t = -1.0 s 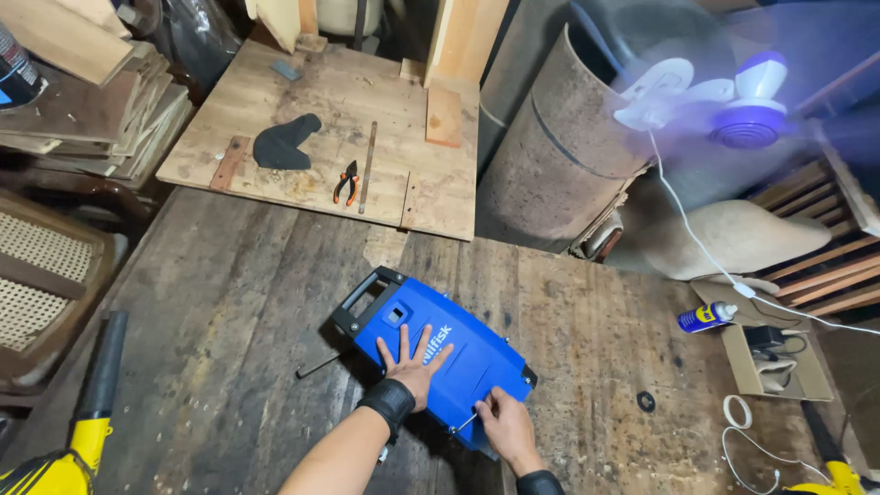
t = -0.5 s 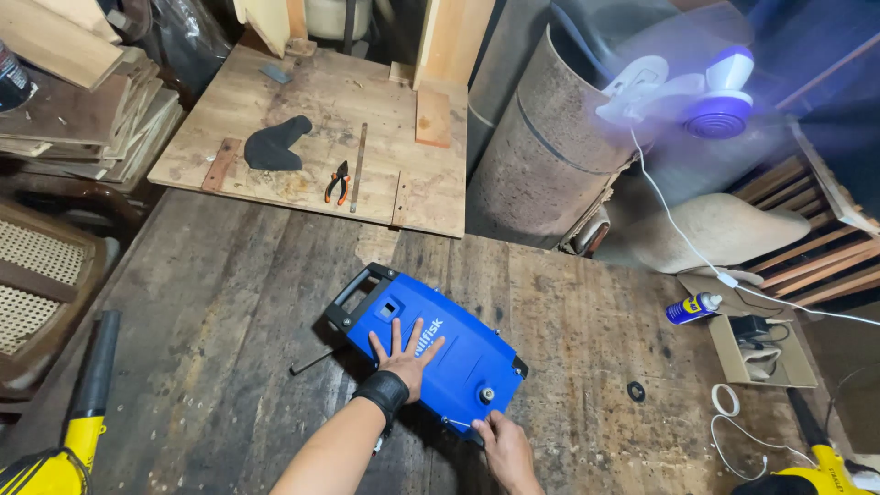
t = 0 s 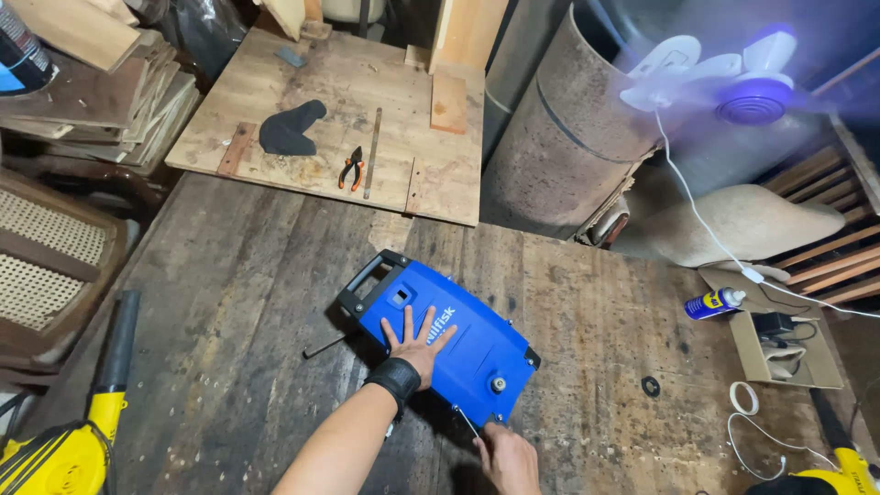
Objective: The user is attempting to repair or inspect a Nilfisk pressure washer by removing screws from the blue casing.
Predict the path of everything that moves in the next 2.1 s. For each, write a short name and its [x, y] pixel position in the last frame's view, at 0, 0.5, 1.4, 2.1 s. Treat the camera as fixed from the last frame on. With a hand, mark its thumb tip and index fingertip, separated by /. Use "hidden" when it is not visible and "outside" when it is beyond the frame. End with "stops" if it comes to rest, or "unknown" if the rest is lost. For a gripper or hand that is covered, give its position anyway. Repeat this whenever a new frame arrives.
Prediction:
right hand: [477, 442]/[486, 438] [462, 458]/[458, 441] [449, 373]/[457, 370] [486, 437]/[493, 428]

